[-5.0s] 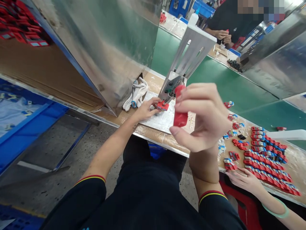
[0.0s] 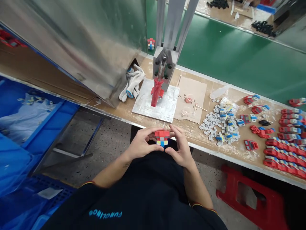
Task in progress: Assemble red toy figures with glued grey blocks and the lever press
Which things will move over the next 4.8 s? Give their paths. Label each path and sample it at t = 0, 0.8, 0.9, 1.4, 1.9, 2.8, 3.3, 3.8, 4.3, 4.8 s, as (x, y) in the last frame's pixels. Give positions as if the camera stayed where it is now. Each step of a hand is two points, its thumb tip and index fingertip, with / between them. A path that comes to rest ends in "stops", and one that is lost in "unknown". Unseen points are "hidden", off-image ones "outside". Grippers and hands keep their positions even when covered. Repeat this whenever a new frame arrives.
red toy figure body: (162, 135) (163, 137) (164, 141) (168, 148) (163, 145) (160, 138) (159, 140) (160, 139) (161, 140) (162, 142)
grey block with blue and yellow trim: (162, 142) (167, 142) (170, 147) (175, 148) (188, 153) (187, 143) (188, 141) (192, 139) stops
left hand: (165, 150)/(163, 129) (173, 147)/(162, 137) (171, 148)/(164, 140) (172, 156)/(172, 141) (160, 142)/(168, 141) (161, 128)/(167, 137) (159, 128)/(166, 138) (157, 124)/(168, 138) (155, 126)/(168, 138) (154, 130)/(169, 141)
right hand: (165, 150)/(169, 128) (167, 149)/(169, 137) (169, 148)/(167, 139) (173, 156)/(170, 142) (195, 152)/(187, 149) (191, 153)/(190, 139) (183, 150)/(193, 141) (183, 144)/(196, 140) (184, 143)/(197, 139) (184, 141)/(196, 137)

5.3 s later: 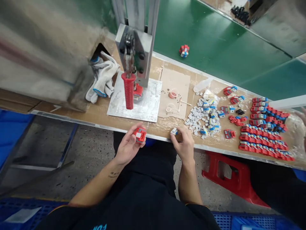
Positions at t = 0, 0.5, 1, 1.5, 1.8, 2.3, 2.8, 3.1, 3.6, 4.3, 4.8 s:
red toy figure body: (140, 135) (143, 129) (159, 112) (165, 101) (162, 99) (162, 98) (164, 103) (164, 103) (164, 103) (164, 101) (162, 100)
grey block with blue and yellow trim: (175, 132) (183, 124) stops
thin wooden glue stick: (174, 111) (174, 111) (173, 110) (172, 108) (167, 107) (175, 107) (176, 102) (174, 104) (173, 105) (178, 105) (176, 106)
left hand: (134, 133)/(141, 124) (149, 136)/(149, 124) (163, 121)/(159, 109) (170, 106)/(166, 98) (168, 105)/(163, 96) (167, 103)/(163, 95) (168, 108)/(167, 98) (169, 109)/(166, 99) (169, 109)/(167, 99) (168, 107)/(167, 96) (167, 108)/(163, 96)
right hand: (173, 133)/(175, 128) (179, 125)/(184, 121) (178, 112)/(180, 106) (177, 106)/(175, 110) (172, 103)/(169, 108) (176, 103)/(175, 105) (181, 98)/(184, 100) (179, 99)/(182, 101) (177, 101)/(181, 101) (182, 101)/(185, 103) (179, 103)/(181, 105)

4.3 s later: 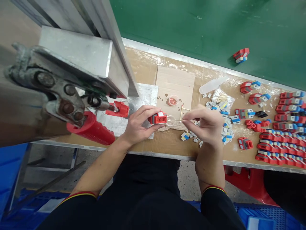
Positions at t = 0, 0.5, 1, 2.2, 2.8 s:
left hand: (165, 125)/(162, 111) (164, 126)/(157, 112) (167, 131)/(163, 118) (167, 131)/(161, 119) (165, 126)/(157, 115)
right hand: (183, 119)/(186, 122) (179, 119)/(181, 123) (176, 123)/(181, 126) (189, 122)/(193, 126) (179, 119)/(179, 124)

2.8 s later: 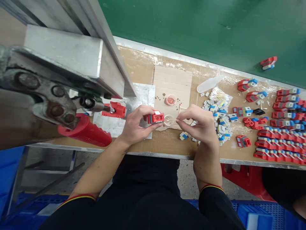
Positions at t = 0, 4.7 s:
red toy figure body: (154, 118) (138, 151)
left hand: (163, 126)/(155, 115) (154, 154)/(147, 141)
right hand: (177, 119)/(177, 124) (235, 152)/(248, 147)

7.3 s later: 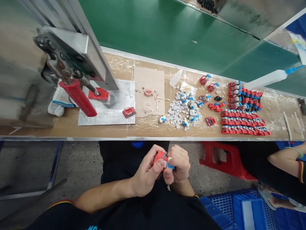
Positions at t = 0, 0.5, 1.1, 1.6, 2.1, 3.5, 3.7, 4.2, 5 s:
red toy figure body: (129, 112) (129, 112) (129, 112) (129, 112) (129, 112) (131, 135) (131, 135) (132, 135) (125, 144)
grey block with blue and yellow trim: (163, 119) (163, 119) (163, 119) (163, 119) (161, 118) (141, 139) (139, 140) (136, 140) (128, 151)
red toy figure body: (160, 158) (141, 150) (172, 134) (176, 118) hidden (165, 119) stops
grey block with blue and yellow trim: (170, 164) (219, 163) (204, 132) (205, 126) stops
left hand: (165, 158)/(165, 160) (138, 141)/(147, 149) (174, 140)/(172, 132) (173, 127)/(174, 127) (128, 123)/(122, 114) (134, 140)/(133, 125) (133, 140)/(130, 126) (129, 142)/(125, 131) (133, 155)/(126, 139)
right hand: (167, 170)/(165, 166) (238, 169)/(214, 160) (198, 130)/(205, 128) (201, 127)/(208, 127) (160, 121)/(163, 114) (140, 146)/(146, 135) (135, 146)/(144, 137) (133, 146)/(141, 136) (151, 148)/(136, 132)

